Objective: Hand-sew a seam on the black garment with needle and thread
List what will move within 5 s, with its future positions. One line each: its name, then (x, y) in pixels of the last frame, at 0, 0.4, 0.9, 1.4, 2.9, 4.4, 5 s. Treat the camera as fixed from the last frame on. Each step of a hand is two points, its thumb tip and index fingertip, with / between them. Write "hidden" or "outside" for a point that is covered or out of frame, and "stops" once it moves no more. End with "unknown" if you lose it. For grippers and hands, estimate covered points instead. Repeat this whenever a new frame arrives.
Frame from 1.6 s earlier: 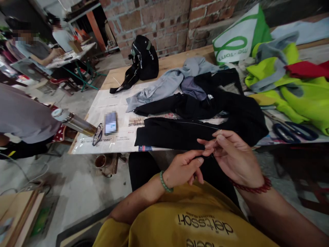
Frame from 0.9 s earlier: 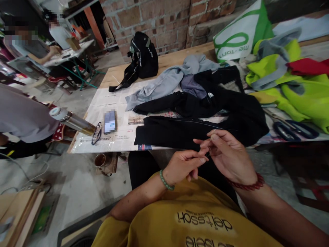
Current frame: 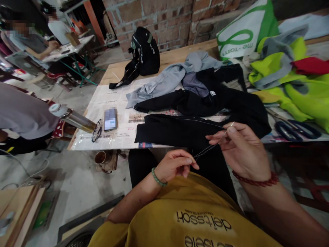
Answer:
sewing needle with thread: (227, 131) (220, 134) (215, 136) (208, 143) (218, 136) (206, 145) (222, 133)
left hand: (192, 159)/(192, 162) (187, 161)/(192, 154) (190, 152)/(192, 138) (206, 157)/(207, 146) (202, 158)/(203, 148) (185, 152)/(186, 156) (179, 159)/(179, 162)
right hand: (228, 130)/(226, 127) (222, 133)/(219, 131) (218, 135)/(215, 133) (211, 141)/(209, 138) (219, 133)/(216, 135) (208, 140)/(206, 141) (227, 130)/(226, 130)

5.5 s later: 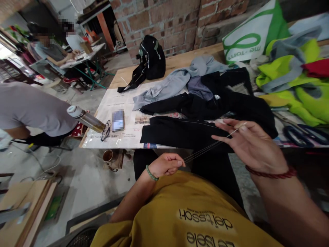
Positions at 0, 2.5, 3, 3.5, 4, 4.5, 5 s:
sewing needle with thread: (234, 131) hidden (204, 141) (229, 129) (208, 118) (222, 120) (223, 120)
left hand: (182, 163)/(182, 166) (172, 161)/(176, 157) (177, 132)/(183, 129) (178, 114)/(181, 114) (187, 126)/(185, 127) (184, 133)/(184, 134) (177, 115)/(179, 115)

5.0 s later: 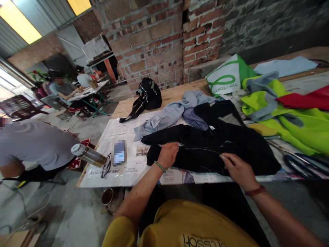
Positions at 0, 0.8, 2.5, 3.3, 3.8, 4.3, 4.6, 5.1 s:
black garment: (213, 140) (214, 140) (214, 142) (214, 142) (210, 143) (207, 144) (206, 143) (208, 141)
sewing needle with thread: (221, 156) (221, 146) (217, 145) (218, 145) (214, 148) (210, 152) (208, 155) (195, 155)
left hand: (177, 150)/(179, 150) (172, 149)/(173, 150) (150, 166)/(149, 164) (201, 157)/(198, 156) (193, 156)/(195, 154) (191, 157)/(192, 155) stops
right hand: (221, 157)/(219, 157) (223, 148)/(219, 148) (218, 145)/(216, 147) (218, 146)/(216, 148) unknown

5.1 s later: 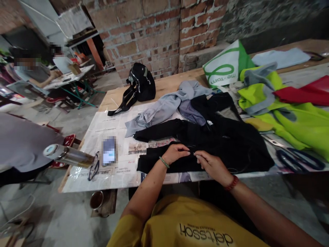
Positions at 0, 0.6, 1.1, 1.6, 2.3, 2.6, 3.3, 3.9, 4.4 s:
sewing needle with thread: (194, 154) (194, 153) (194, 153) (196, 154) (201, 155) (200, 154) (203, 157) (203, 152) (197, 157)
left hand: (192, 154)/(190, 152) (193, 152)/(190, 151) (193, 153)/(191, 152) (193, 154)/(191, 153) (192, 161)/(191, 162) (191, 164)/(197, 153) (191, 167)/(201, 151) (195, 159)/(196, 159) (194, 157)/(195, 156)
right hand: (197, 156)/(193, 156) (197, 155)/(194, 156) (197, 156)/(193, 156) (199, 158)/(195, 157) (203, 160)/(198, 158) (203, 161)/(199, 160) (205, 161)/(202, 161) (207, 159)/(203, 157) (200, 162)/(195, 159)

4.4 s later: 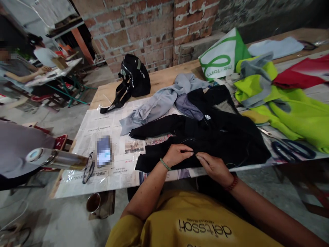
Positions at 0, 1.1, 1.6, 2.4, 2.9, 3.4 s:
sewing needle with thread: (195, 153) (190, 149) (190, 148) (190, 145) (189, 143) (190, 145)
left hand: (193, 154)/(194, 152) (189, 149)/(191, 150) (189, 149)/(191, 151) (188, 147)/(191, 148) (188, 147)/(191, 148) (189, 149)/(192, 151)
right hand: (199, 158)/(194, 156) (193, 153)/(189, 151) (193, 151)/(190, 151) (205, 146)/(203, 145) (190, 144)/(188, 143) (192, 144)/(189, 146)

